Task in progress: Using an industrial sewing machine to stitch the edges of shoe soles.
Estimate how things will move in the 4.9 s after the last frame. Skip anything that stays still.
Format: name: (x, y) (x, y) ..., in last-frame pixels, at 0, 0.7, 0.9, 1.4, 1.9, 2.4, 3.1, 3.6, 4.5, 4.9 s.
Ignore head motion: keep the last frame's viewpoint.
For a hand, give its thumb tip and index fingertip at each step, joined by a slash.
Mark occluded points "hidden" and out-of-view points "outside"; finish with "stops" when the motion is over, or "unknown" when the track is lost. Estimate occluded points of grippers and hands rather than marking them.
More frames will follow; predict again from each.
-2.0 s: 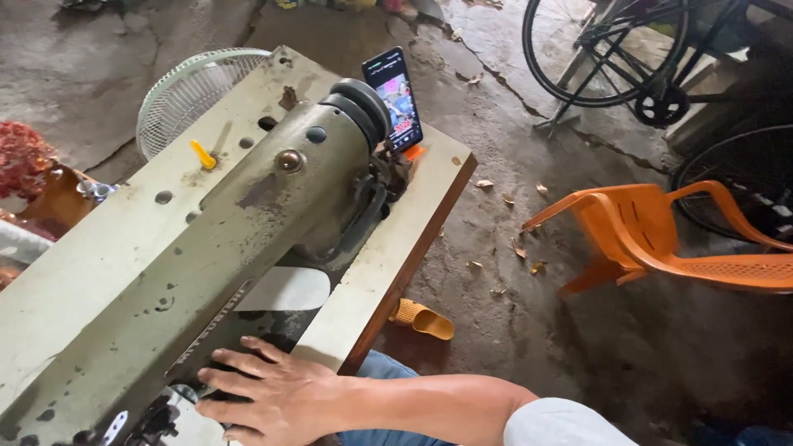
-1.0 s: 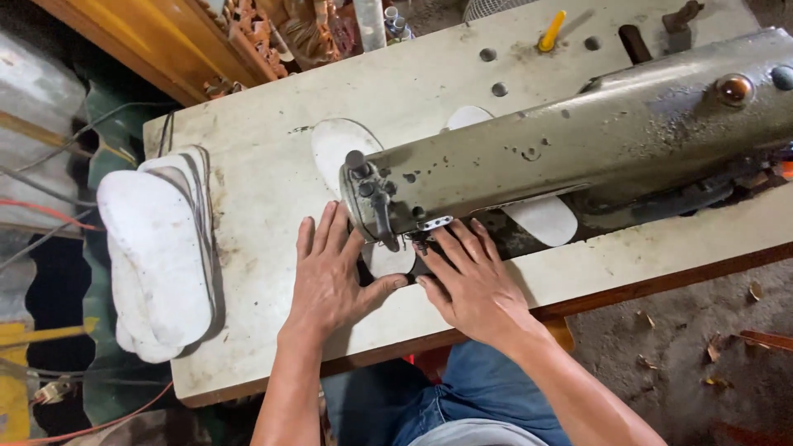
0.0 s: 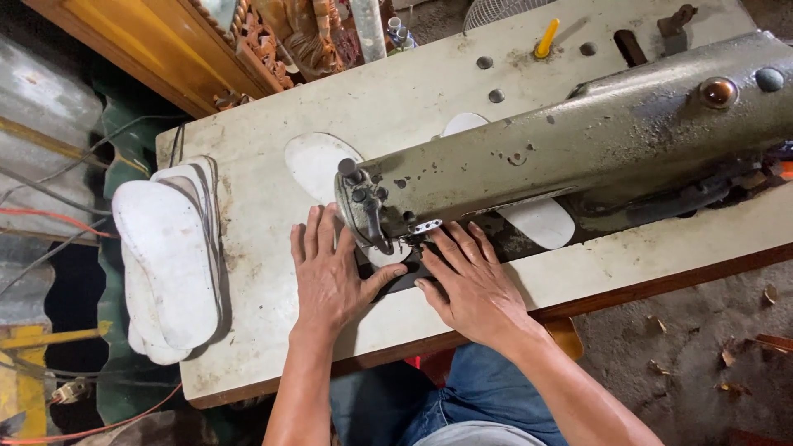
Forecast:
white shoe sole: (349, 198) (341, 289) (376, 303) (402, 304) (404, 300) (404, 294) (405, 285) (403, 274) (399, 264) (397, 261)
left hand: (406, 270)/(353, 232) (420, 319)/(373, 273) (444, 332)/(403, 295) (391, 345)/(383, 303) (428, 393)/(394, 307) (430, 383)/(392, 302) (427, 369)/(387, 290) (423, 360)/(385, 284) (418, 344)/(381, 279) (417, 334)/(380, 272)

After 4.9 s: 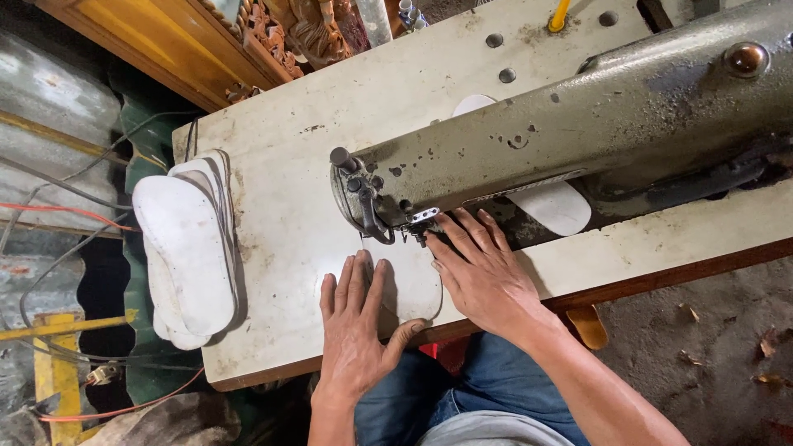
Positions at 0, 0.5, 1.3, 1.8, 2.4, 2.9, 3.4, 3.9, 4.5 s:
white shoe sole: (400, 249) (401, 239) (399, 216) (392, 209) (391, 201) (389, 193) (382, 186) (361, 193) (340, 246)
left hand: (421, 322)/(383, 260) (420, 314)/(383, 252) (415, 301)/(378, 245) (410, 291)/(375, 242) (405, 284)/(373, 239) (405, 276)/(370, 234) (405, 266)/(373, 232) (414, 268)/(371, 245) (419, 281)/(392, 254)

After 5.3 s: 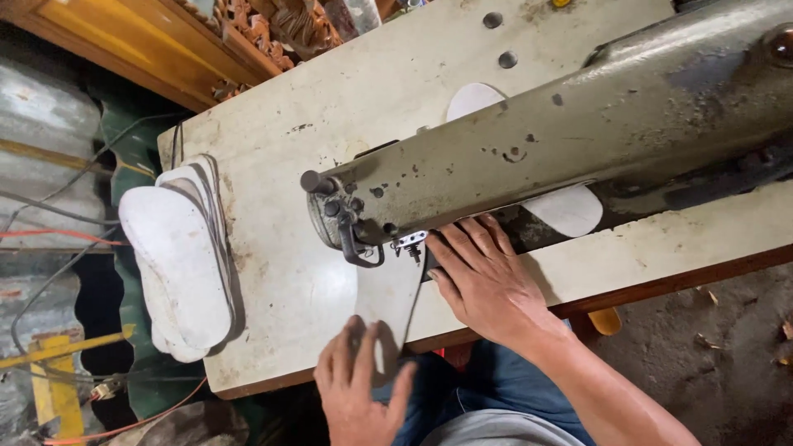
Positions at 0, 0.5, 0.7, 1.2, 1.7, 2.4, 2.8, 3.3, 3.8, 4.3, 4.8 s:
white shoe sole: (388, 295) (397, 296) (396, 293) (395, 287) (398, 282) (398, 275) (397, 269) (397, 262) (396, 258) (394, 250) (389, 239)
left hand: (415, 367)/(372, 326) (422, 386)/(397, 351) (412, 382)/(393, 352) (403, 383)/(392, 356) (410, 372)/(396, 350) (413, 361)/(400, 336) (416, 353)/(400, 330) (418, 346)/(397, 319) (421, 339)/(398, 308) (419, 331)/(394, 299) (420, 322)/(386, 284)

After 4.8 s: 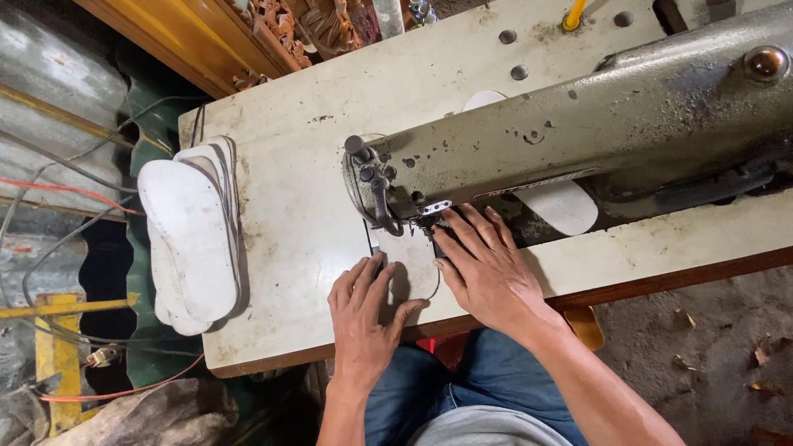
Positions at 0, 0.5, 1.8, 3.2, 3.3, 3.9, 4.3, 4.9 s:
white shoe sole: (399, 223) (394, 215) (387, 194) (377, 176) (369, 179) (334, 236) (358, 280) (411, 285)
left hand: (423, 304)/(393, 265) (421, 294)/(390, 257) (419, 273)/(385, 236) (411, 256)/(380, 209) (412, 253)/(380, 206) (415, 278)/(381, 242) (441, 308)/(411, 273) (437, 352)/(401, 305)

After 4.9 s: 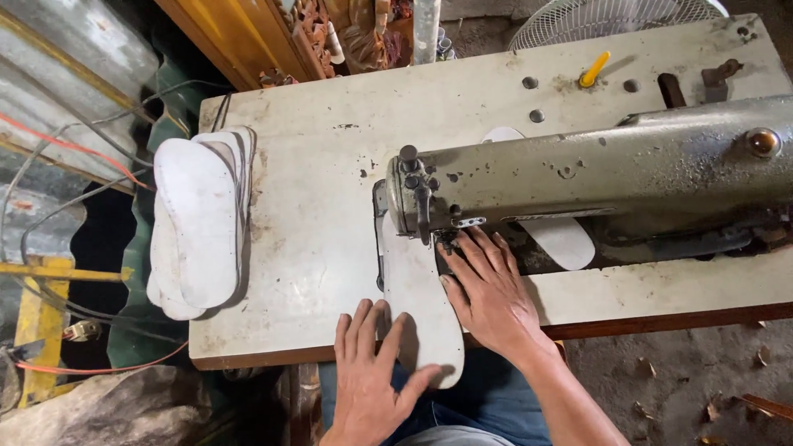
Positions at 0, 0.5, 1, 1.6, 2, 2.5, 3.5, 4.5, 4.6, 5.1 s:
white shoe sole: (419, 297) (423, 290) (421, 283) (417, 274) (412, 268) (408, 268) (410, 254) (410, 237) (410, 224) (410, 210)
left hand: (438, 366)/(406, 316) (440, 376)/(410, 315) (432, 372)/(405, 309) (424, 359)/(402, 303) (422, 354)/(399, 303) (413, 345)/(397, 301) (418, 332)/(400, 290) (419, 310)/(398, 270) (416, 305)/(397, 265) (416, 295)/(395, 249)
right hand: (446, 280)/(440, 245) (453, 278)/(439, 245) (453, 279)/(438, 247) (453, 279)/(439, 249) (450, 278)/(440, 254) (450, 279)/(440, 254) (450, 279)/(440, 255) (451, 277)/(440, 245) (450, 276)/(442, 246) (449, 272)/(454, 261)

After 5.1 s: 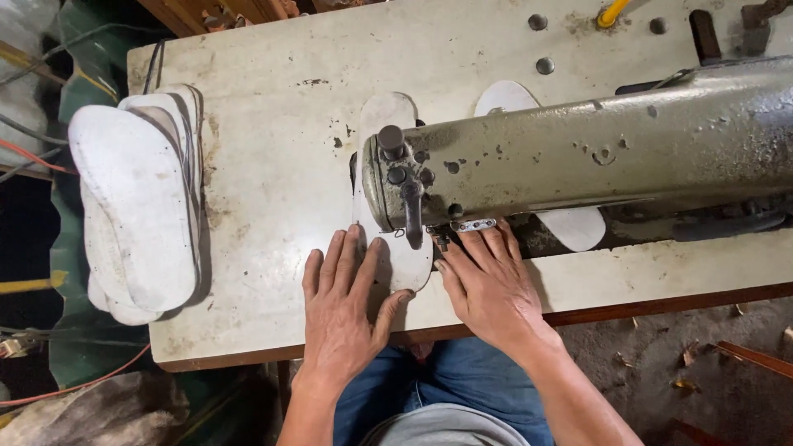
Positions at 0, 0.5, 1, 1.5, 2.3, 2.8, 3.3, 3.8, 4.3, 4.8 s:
white shoe sole: (395, 193) (391, 185) (383, 183) (385, 176) (380, 167) (342, 227) (353, 253) (413, 290) (407, 286) (407, 278)
left hand: (405, 293)/(379, 241) (414, 285)/(380, 234) (426, 278)/(373, 223) (426, 269)/(373, 208) (415, 259)/(379, 195) (410, 288)/(389, 245) (400, 279)/(381, 241) (439, 338)/(418, 296) (437, 391)/(409, 301) (433, 375)/(412, 295)
right hand: (443, 264)/(448, 250) (444, 266)/(443, 237) (441, 266)/(445, 240) (442, 267)/(443, 233) (445, 270)/(444, 232) (449, 268)/(450, 222) (449, 268)/(449, 225) stops

